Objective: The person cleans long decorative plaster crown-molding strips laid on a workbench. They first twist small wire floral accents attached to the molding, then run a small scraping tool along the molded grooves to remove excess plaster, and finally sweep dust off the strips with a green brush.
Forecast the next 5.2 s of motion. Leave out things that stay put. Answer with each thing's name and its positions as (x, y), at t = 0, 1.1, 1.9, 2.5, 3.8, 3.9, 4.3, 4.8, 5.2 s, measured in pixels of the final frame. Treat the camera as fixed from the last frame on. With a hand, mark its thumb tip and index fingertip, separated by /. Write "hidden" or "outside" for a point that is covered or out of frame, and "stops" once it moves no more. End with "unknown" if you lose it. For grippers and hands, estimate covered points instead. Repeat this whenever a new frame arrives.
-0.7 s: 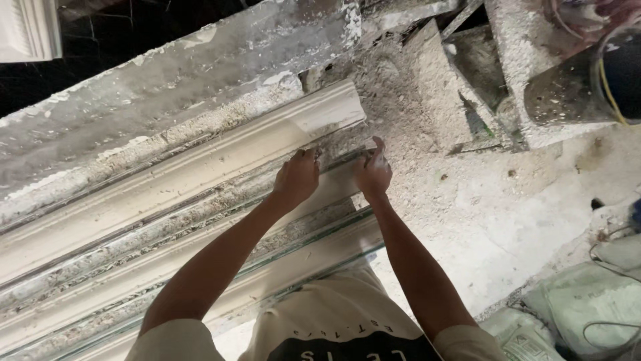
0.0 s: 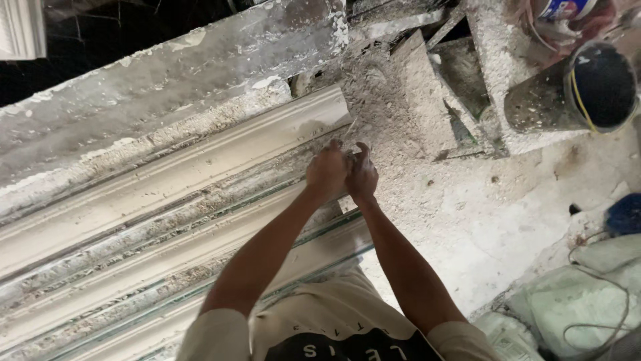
putty knife with purple and yellow handle: (348, 150) outside outside outside outside stops
left hand: (347, 154)/(336, 145) outside/(165, 360) outside outside outside outside outside outside outside
right hand: (345, 148)/(357, 130) (201, 242)/(206, 246) outside outside unknown

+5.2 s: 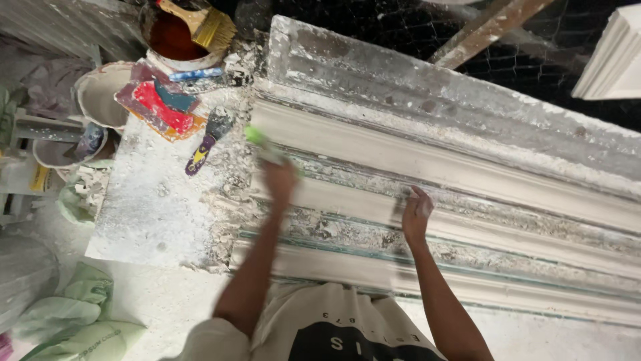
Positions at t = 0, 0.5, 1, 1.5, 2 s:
green hand brush: (268, 148) (223, 149) (277, 98) (268, 90) (330, 119)
left hand: (283, 147)/(257, 142) (229, 116)/(218, 91) (267, 104)/(273, 84) (273, 111)/(264, 122) (321, 122)/(304, 107)
right hand: (411, 188)/(412, 179) (407, 184)/(414, 172) (409, 190)/(418, 176) (444, 197)/(449, 186) (445, 197)/(445, 187)

